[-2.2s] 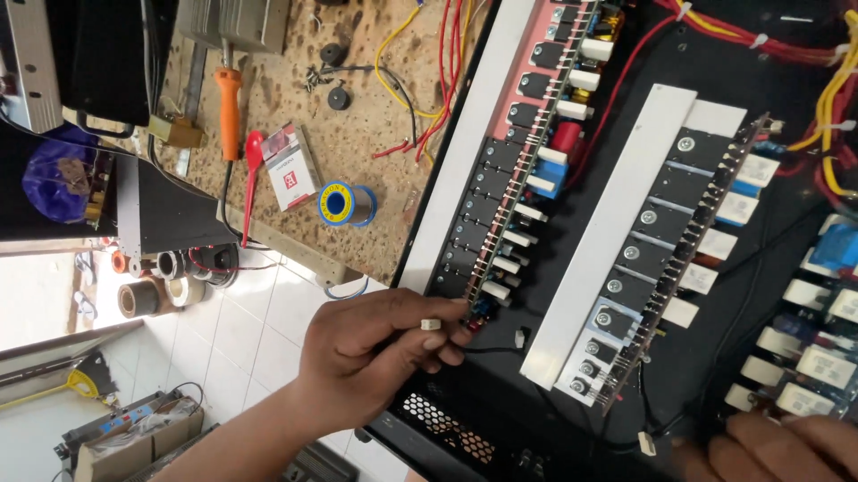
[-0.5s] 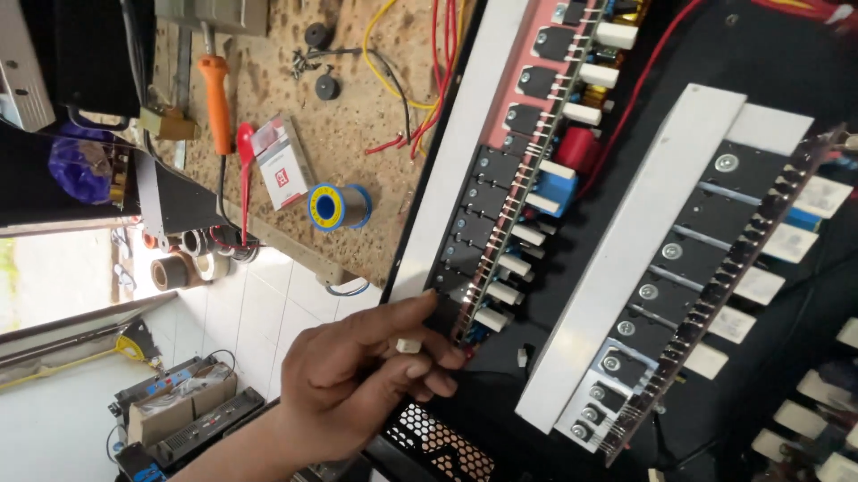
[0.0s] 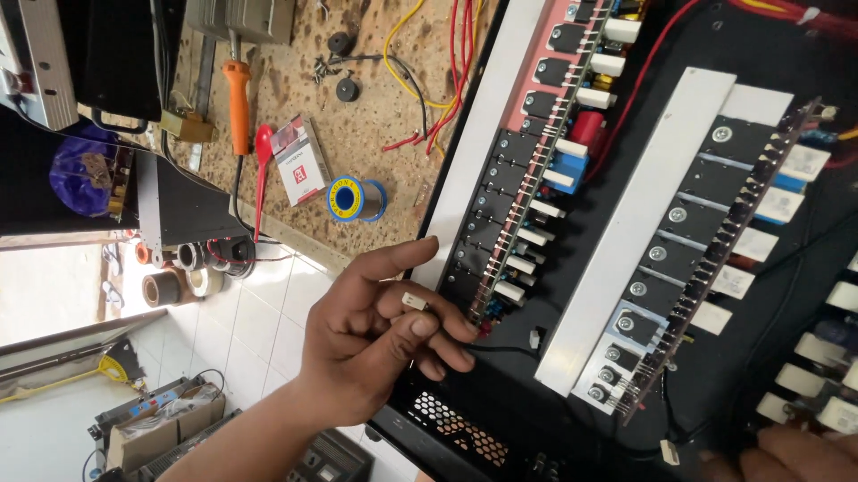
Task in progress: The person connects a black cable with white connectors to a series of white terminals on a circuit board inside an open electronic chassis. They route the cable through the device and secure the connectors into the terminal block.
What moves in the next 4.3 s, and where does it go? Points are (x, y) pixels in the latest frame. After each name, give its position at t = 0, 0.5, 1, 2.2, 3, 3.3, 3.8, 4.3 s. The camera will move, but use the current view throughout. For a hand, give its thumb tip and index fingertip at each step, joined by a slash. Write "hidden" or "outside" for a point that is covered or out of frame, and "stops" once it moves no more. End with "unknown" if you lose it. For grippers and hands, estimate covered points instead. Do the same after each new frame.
black cable with white connector: (414, 303) (410, 304) (447, 341) (457, 363) (474, 348) (548, 250) (535, 274) (513, 314)
left hand: (425, 316)/(429, 246) (418, 318)/(429, 253) (432, 367)/(432, 258) (481, 337)/(470, 346) (462, 352)/(462, 334) (458, 350)/(467, 320) (463, 351)/(473, 330) (470, 354)/(503, 331)

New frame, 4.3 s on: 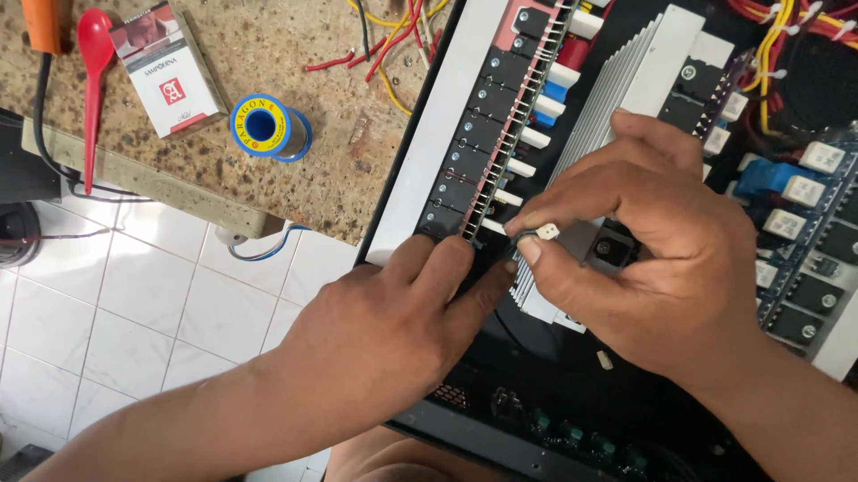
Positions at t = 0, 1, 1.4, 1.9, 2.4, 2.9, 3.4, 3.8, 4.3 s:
black cable with white connector: (546, 233) (538, 208) (535, 218) (529, 210) (530, 210) (532, 207) (557, 185) (546, 165) (538, 167)
left hand: (468, 292)/(506, 262) (504, 267)/(494, 207) (529, 219)/(525, 209) (521, 197)/(516, 208) (520, 196)/(519, 207) (522, 198)/(517, 203) (522, 186)/(514, 200) (535, 179)/(528, 188) (539, 164)/(524, 185)
right hand: (526, 245)/(532, 230) (542, 205)/(560, 205) (534, 218)/(546, 218) (526, 236)/(537, 216) (536, 231)/(539, 216) (542, 218)/(543, 210) (561, 188)/(578, 203) (550, 169)/(566, 181) (536, 164)/(547, 176)

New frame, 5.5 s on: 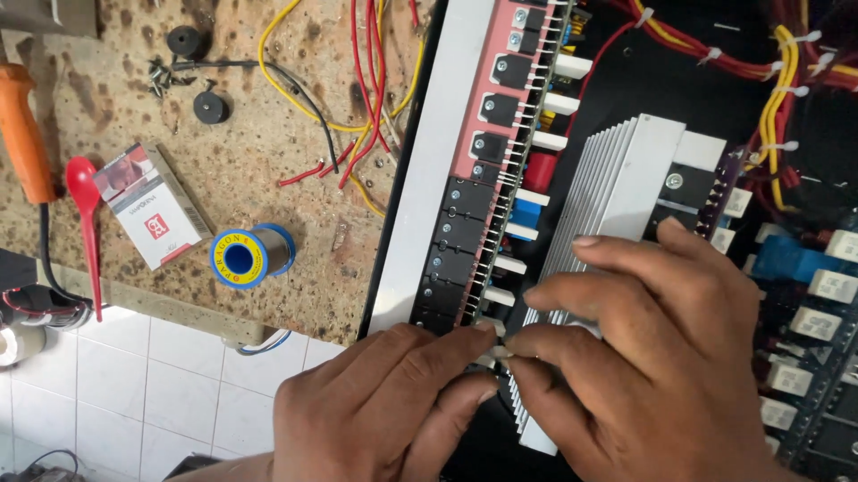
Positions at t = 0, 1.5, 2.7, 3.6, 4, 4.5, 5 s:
black cable with white connector: (500, 353) (512, 306) (513, 302) (515, 303) (514, 307) (508, 311) (512, 305)
left hand: (487, 375)/(487, 331) (470, 338)/(476, 335) (472, 335)/(482, 331) (475, 327)/(486, 330) (469, 329)/(483, 332) (448, 321)/(480, 333) (472, 328)/(481, 325)
right hand: (505, 347)/(521, 353) (509, 306)/(521, 314) (515, 296)/(529, 321) (517, 296)/(529, 312) (523, 301)/(530, 328) (501, 319)/(521, 323) (507, 304)/(527, 324)

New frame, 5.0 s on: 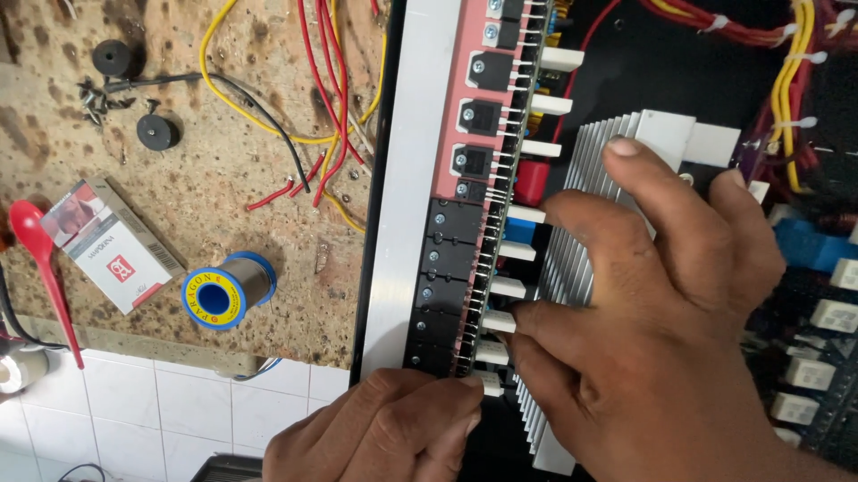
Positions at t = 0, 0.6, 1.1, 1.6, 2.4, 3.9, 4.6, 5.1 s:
black cable with white connector: (505, 339) (511, 335) (515, 334) (517, 331) (524, 337) hidden hidden hidden
left hand: (462, 384)/(472, 378) (473, 382)/(476, 374) (477, 380)/(474, 374) (476, 374)/(475, 373) (478, 379)/(485, 372) (485, 401)/(480, 383) (482, 393)/(478, 374) (470, 385)/(461, 368)
right hand: (500, 340)/(523, 357) (503, 333)/(535, 351) (507, 317)/(530, 351) (520, 306)/(531, 359) (517, 308)/(544, 265) (543, 280)/(525, 302) (523, 334)/(546, 314) unknown

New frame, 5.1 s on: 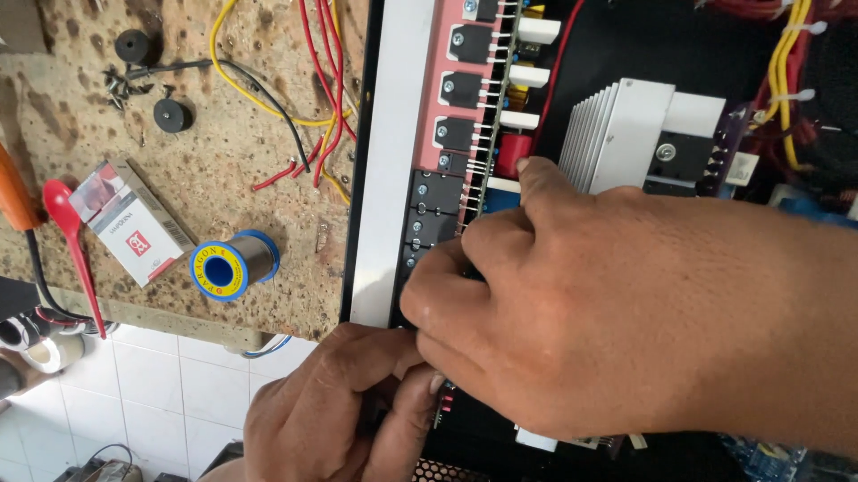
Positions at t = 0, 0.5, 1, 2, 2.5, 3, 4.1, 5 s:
black cable with white connector: hidden (474, 372) (459, 311) (482, 293) (484, 287) (479, 296) (485, 296) (478, 308)

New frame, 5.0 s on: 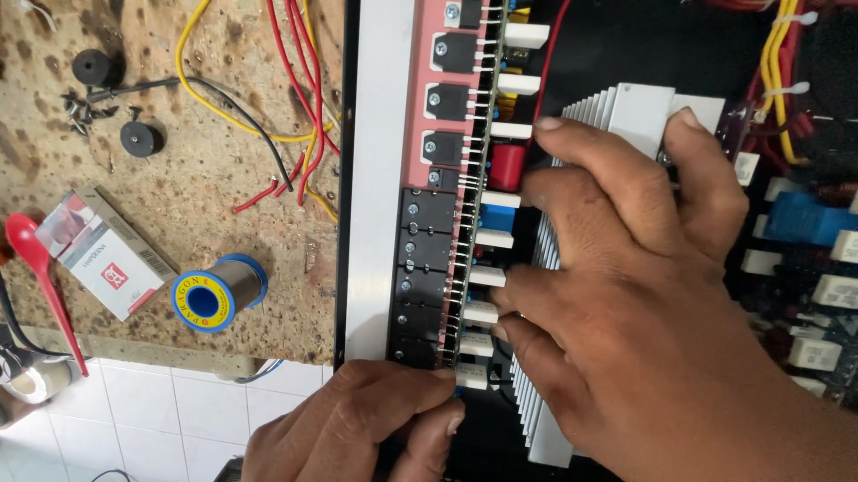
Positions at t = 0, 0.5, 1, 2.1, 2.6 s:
black cable with white connector: (497, 325) (500, 323) (504, 313) (498, 343) (507, 378)
left hand: (450, 381)/(445, 376) (447, 378)/(447, 374) (452, 375)/(450, 371) (468, 392)/(472, 354) (461, 408)/(500, 369)
right hand: (492, 333)/(513, 330) (497, 324)/(510, 331) (493, 303)/(513, 327) (515, 345)/(529, 362) (512, 383)/(519, 384)

